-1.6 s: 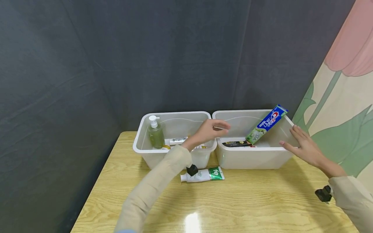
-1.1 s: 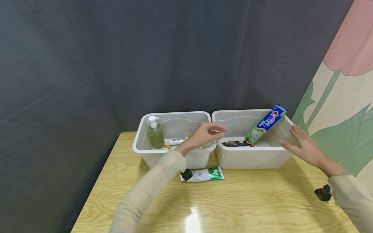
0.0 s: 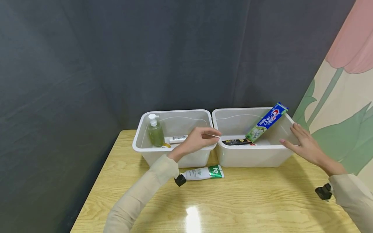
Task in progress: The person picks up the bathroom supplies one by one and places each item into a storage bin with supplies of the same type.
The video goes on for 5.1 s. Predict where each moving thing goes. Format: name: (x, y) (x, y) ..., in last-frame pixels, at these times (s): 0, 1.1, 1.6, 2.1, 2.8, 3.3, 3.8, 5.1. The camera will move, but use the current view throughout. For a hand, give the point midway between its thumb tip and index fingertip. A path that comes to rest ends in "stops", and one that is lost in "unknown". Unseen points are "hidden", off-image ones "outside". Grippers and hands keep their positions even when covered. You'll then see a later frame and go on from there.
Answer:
left hand: (224, 138) (221, 152) (218, 159) (210, 165) (198, 169) (198, 173) (201, 179) (204, 180)

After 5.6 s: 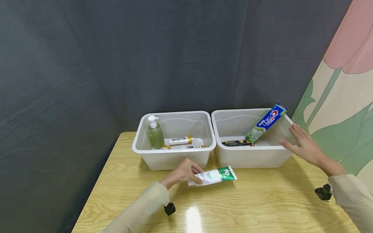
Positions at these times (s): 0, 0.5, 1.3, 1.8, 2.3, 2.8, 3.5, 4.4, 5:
white and green toothpaste tube: (212, 177) (215, 176) (225, 169) (232, 162) (239, 151) (245, 140) (243, 130) (241, 126) (235, 135)
left hand: (207, 179) (209, 178) (217, 171) (224, 163) (231, 152) (237, 142) (240, 132) (240, 130) (234, 130)

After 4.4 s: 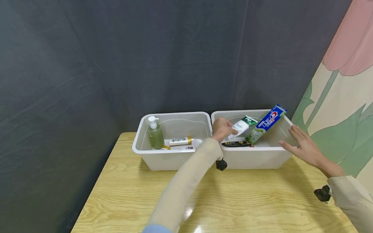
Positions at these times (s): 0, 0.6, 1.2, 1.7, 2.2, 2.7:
white and green toothpaste tube: (241, 127) (235, 136) (235, 142) stops
left hand: (240, 130) (234, 131) (236, 126) (236, 124) (236, 124) (231, 120)

